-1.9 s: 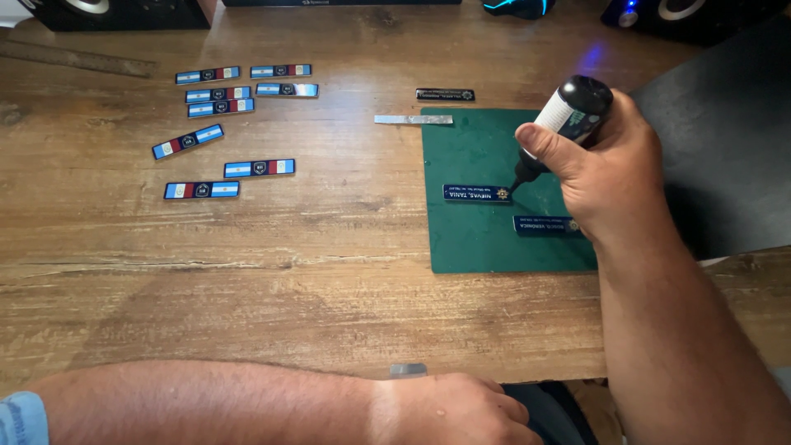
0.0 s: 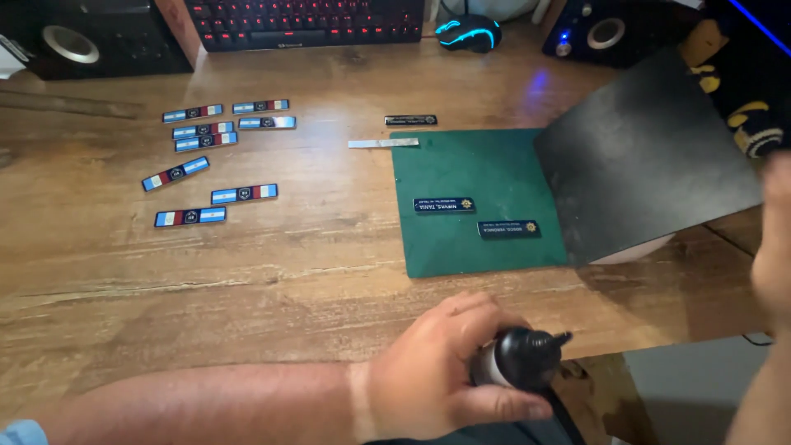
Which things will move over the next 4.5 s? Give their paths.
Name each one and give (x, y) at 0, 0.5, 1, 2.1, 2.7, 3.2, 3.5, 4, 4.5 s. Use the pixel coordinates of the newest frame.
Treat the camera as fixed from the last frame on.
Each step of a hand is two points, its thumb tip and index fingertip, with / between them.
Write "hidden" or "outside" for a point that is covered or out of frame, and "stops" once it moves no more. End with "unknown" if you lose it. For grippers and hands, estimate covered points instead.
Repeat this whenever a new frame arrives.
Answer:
black resin bottle with white label: (517, 360) (513, 378) (513, 386) (549, 433) (546, 434) (546, 433) (548, 427) (554, 419) (557, 418)
black and blue mouse pad: hidden hidden (762, 163) (732, 233) stops
dark blue name tag: hidden (576, 196) (576, 196) hidden hidden (518, 171) (501, 170) (457, 192) (435, 205)
left hand: (536, 417)/(529, 334) (531, 435)/(529, 353) outside/(531, 364) (535, 432)/(571, 406) (530, 430)/(573, 409) (527, 437)/(570, 408) (527, 415)/(566, 402) (532, 415)/(568, 399) (533, 409)/(572, 398)

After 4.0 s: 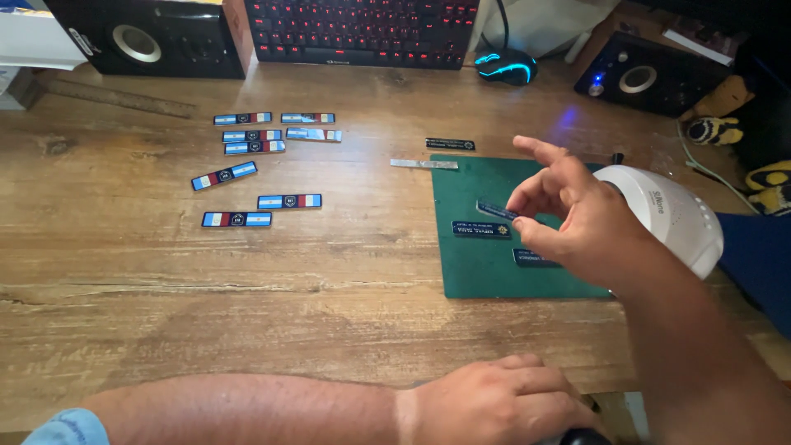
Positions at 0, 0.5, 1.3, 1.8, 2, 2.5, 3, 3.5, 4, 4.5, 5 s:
black resin bottle with white label: (581, 438) (583, 437) (560, 369) (566, 376) (566, 380) (571, 399) (575, 419) (580, 442) outside stops
dark blue name tag: (498, 211) (479, 222) (443, 113) (440, 131) stops
dark blue name tag: (539, 257) (539, 257) (539, 257) (539, 257) (539, 257) (539, 257) hidden hidden hidden (617, 258) (623, 244)
left hand: (560, 432)/(594, 420) (560, 427)/(596, 419) (541, 371)/(574, 353) (549, 380)/(580, 364) (546, 380)/(583, 367) (560, 435)/(603, 417) (569, 439)/(605, 425) (562, 434)/(601, 426) stops
right hand: (520, 226)/(516, 144) (509, 233)/(498, 135) (455, 118)/(436, 70) (450, 136)/(435, 92) (467, 121)/(440, 83) (533, 227)/(509, 208) (556, 280)/(518, 267) (581, 253)/(553, 240) (585, 239)/(565, 210) (600, 223)/(568, 179) (588, 231)/(575, 174)

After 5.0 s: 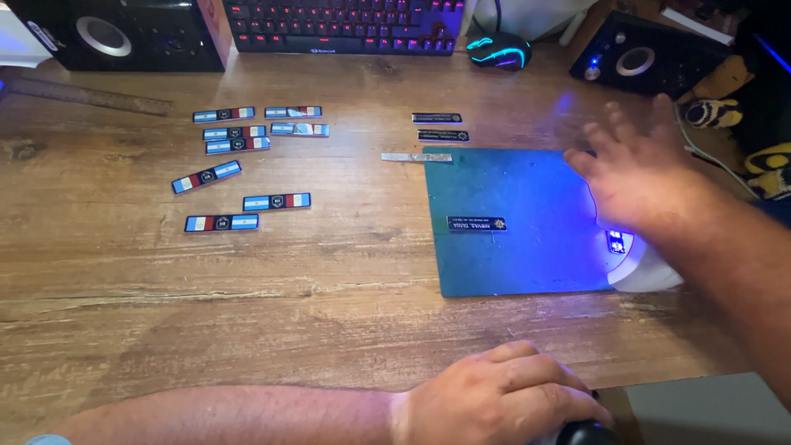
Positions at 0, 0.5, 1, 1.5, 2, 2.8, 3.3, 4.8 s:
black resin bottle with white label: (583, 435) (581, 435) (589, 443) (589, 443) outside outside outside outside
black and blue mouse pad: (776, 215) (776, 215) (776, 215) (776, 215) (776, 215) (776, 215) (776, 215) (777, 257)
white UV nail lamp: (655, 253) (655, 253) (655, 253) (655, 253) (655, 253) (656, 231) (656, 232) (648, 234)
left hand: (562, 423)/(603, 410) (568, 429)/(605, 414) (563, 427)/(605, 415) (565, 432)/(611, 422) (565, 437)/(611, 422) (562, 443)/(605, 419) stops
right hand: (583, 215)/(570, 157) (653, 156)/(649, 109) (506, 242)/(513, 197) (514, 220)/(536, 177) (522, 221)/(539, 177) (740, 192)/(711, 189) (738, 195)/(695, 192) (714, 291)/(736, 256)

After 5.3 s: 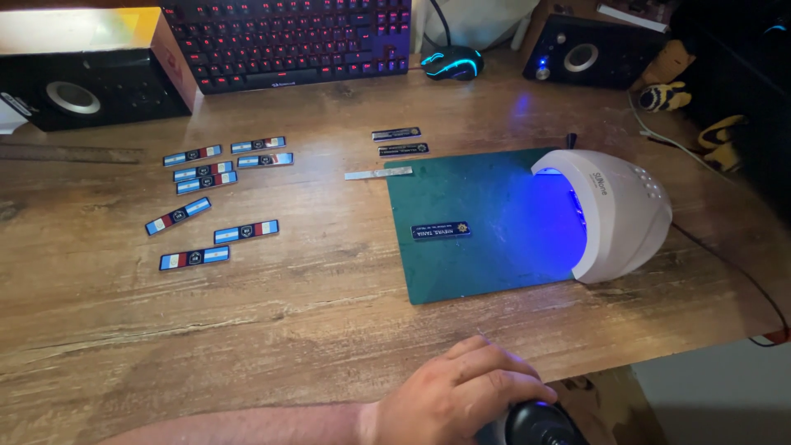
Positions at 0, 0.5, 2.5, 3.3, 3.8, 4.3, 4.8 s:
black resin bottle with white label: (535, 425) (536, 424) (510, 399) (259, 185) (306, 214) (398, 215) (469, 144)
black and blue mouse pad: (692, 203) (633, 176) (590, 167) stops
left hand: (503, 436)/(549, 391) (497, 434)/(556, 389) outside/(526, 358) (284, 197)/(268, 181) (315, 219)/(317, 210) (353, 171)/(400, 210) outside/(540, 442)

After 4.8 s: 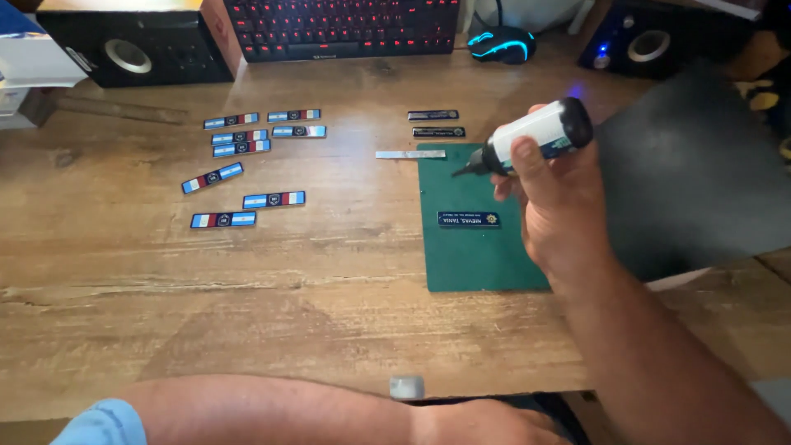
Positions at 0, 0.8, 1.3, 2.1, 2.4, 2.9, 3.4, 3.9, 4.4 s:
black resin bottle with white label: (534, 137) (507, 156) (500, 155) (497, 153) (496, 154) (496, 153) (498, 157) stops
left hand: outside (495, 444)/outside (491, 444)/outside outside outside outside outside outside outside
right hand: (521, 141)/(540, 113) (484, 161)/(509, 153) (478, 161)/(501, 147) (475, 156)/(498, 141) (475, 156)/(498, 143) (477, 157)/(497, 140) (480, 162)/(502, 146) (476, 166)/(496, 149) (473, 165)/(494, 150)

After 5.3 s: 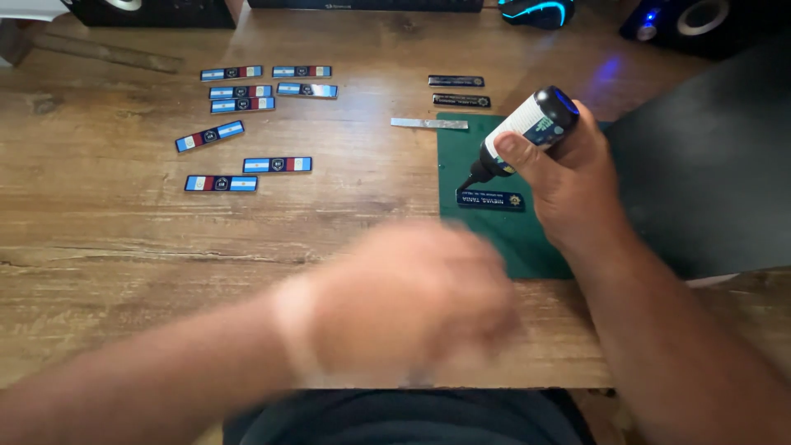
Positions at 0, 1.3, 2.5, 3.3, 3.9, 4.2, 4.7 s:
black resin bottle with white label: (526, 132) (585, 128) (578, 115) (519, 124) (513, 127) (518, 125) (536, 116)
left hand: (494, 335)/(500, 329) (389, 194)/(390, 172) (388, 196)/(389, 172) stops
right hand: (504, 139)/(531, 127) (544, 125)/(590, 114) (545, 117)/(583, 101) (492, 128)/(525, 116) (486, 131)/(519, 114) (489, 128)/(522, 119) (509, 121)/(545, 96)

